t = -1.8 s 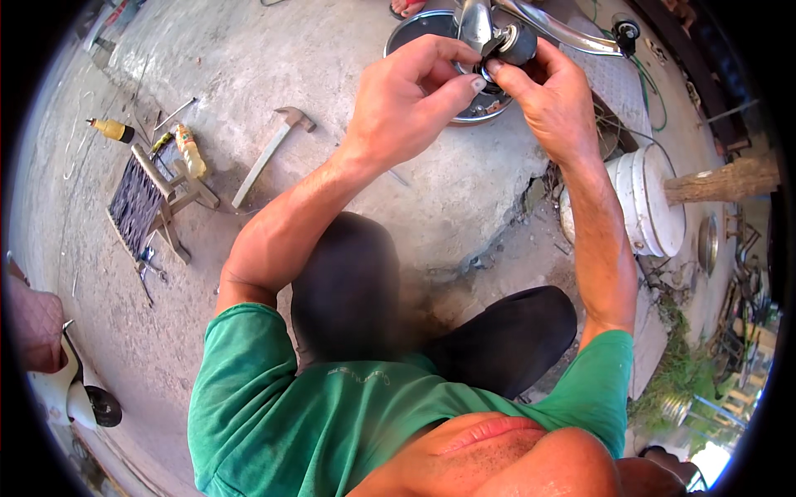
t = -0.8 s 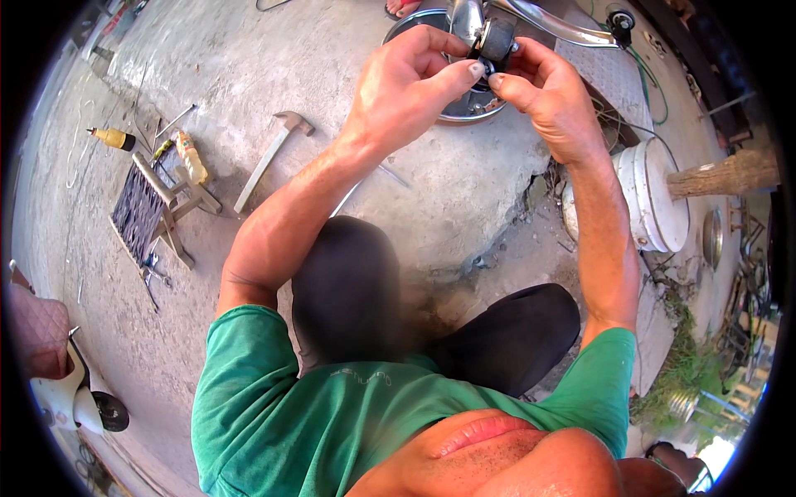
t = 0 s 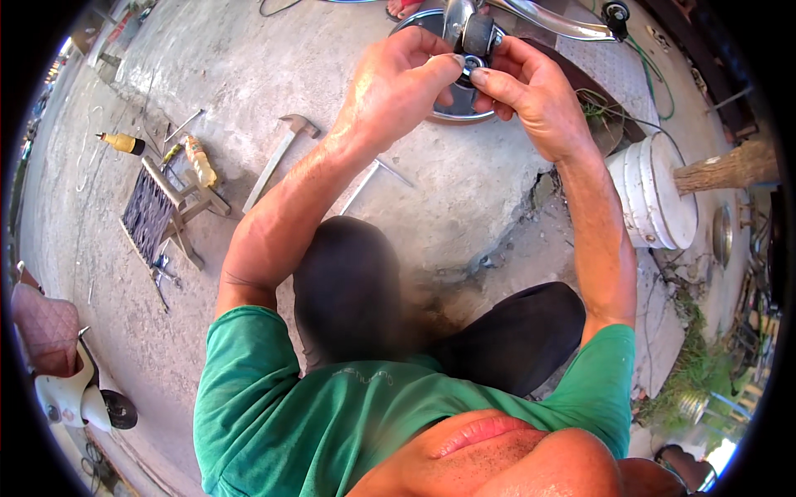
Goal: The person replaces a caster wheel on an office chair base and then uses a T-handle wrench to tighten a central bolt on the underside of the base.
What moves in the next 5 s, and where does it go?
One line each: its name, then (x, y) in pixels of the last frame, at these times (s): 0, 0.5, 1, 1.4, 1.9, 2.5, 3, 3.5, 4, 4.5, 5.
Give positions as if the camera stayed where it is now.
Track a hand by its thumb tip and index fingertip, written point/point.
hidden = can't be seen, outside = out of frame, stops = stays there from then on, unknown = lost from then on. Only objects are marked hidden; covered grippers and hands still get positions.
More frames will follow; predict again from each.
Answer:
black swivel caster wheel: (476, 46) (476, 45) (470, 47) (468, 46) (466, 45) (469, 48) (469, 45) (468, 46) (464, 47) (460, 47) (468, 47)
right hand: (476, 77)/(469, 54) (471, 78)/(470, 55) (466, 74)/(465, 56) (464, 67)/(460, 56) (473, 69)/(459, 53) (478, 76)/(468, 45) (469, 72)/(464, 48) (467, 74)/(458, 54) (456, 81)/(455, 55) (456, 77)/(451, 54) (466, 69)/(455, 60)

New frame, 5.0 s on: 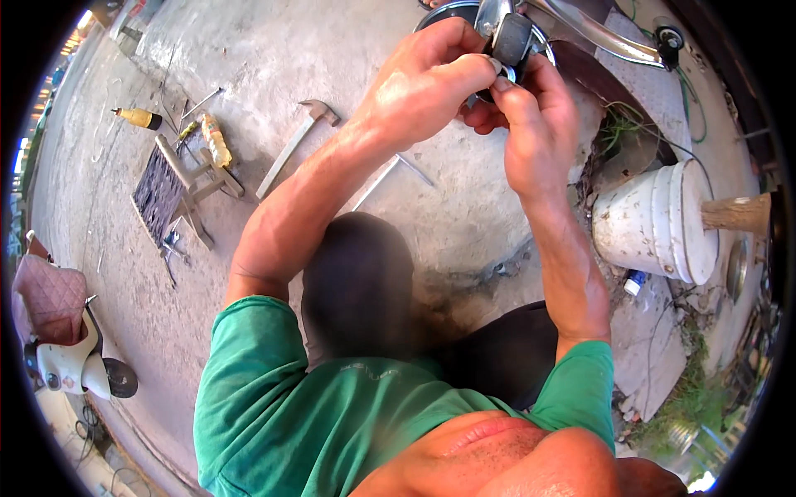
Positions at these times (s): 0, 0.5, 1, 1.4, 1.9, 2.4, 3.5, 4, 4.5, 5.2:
metal T-handle wrench: (392, 165) (392, 165) (392, 171) (331, 91) (370, 92) (378, 96) (376, 104) (380, 107) (392, 114) (402, 118)
black swivel caster wheel: (509, 50) (502, 48) (498, 41) stops
left hand: (488, 67)/(487, 71) (372, 142)/(369, 136) (362, 212)/(362, 221) (293, 171)/(312, 182) (307, 179)/(316, 176) (311, 175)/(318, 173) (307, 181)/(313, 178) (306, 183)/(313, 178) (306, 183)/(311, 175) (299, 188)/(304, 180)
right hand: (505, 76)/(491, 63) (503, 71)/(490, 53) (490, 67)/(484, 49) (486, 68)/(481, 50) stops

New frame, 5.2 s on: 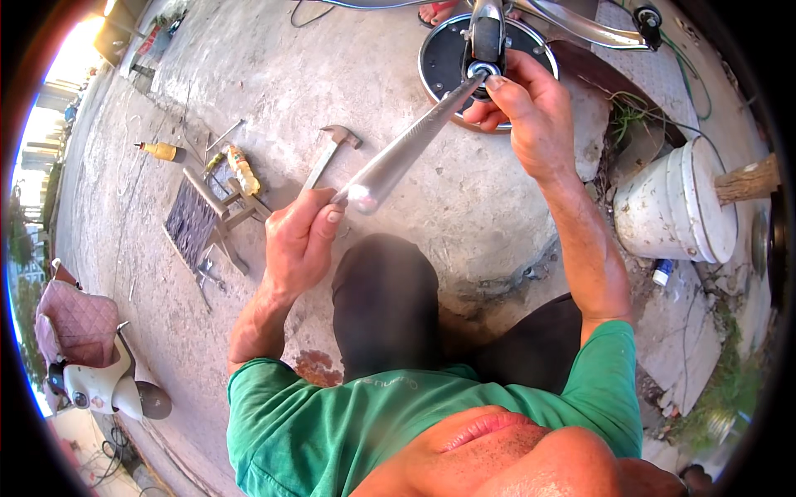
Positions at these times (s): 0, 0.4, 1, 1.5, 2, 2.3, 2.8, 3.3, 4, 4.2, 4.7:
metal T-handle wrench: (417, 134) (418, 125) (401, 99) (408, 109) (320, 113) (375, 151) (413, 176) (409, 193) stops
left hand: (332, 205)/(335, 199) (331, 205)/(333, 200) (327, 204)/(332, 203) (333, 203)/(337, 202) (310, 198)/(328, 209) (364, 207)/(374, 222) (394, 218)/(391, 219) (405, 144)/(405, 123) (454, 111)/(458, 73) (456, 109)/(455, 74) (464, 101)/(453, 59)

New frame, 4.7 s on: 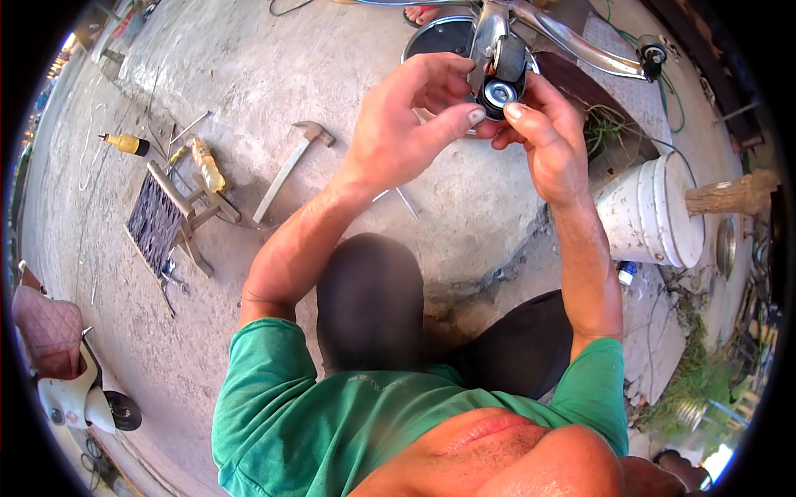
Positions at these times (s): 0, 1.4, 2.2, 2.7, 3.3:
black swivel caster wheel: (505, 72) (496, 89) stops
left hand: (471, 114)/(464, 70) (455, 120)/(450, 86) (444, 147)/(497, 122) (391, 238)/(391, 221) (296, 306)/(290, 291)
right hand: (512, 104)/(492, 78) (526, 122)/(511, 81) (567, 197)/(543, 181) (530, 212)/(531, 222) (491, 299)/(509, 303)

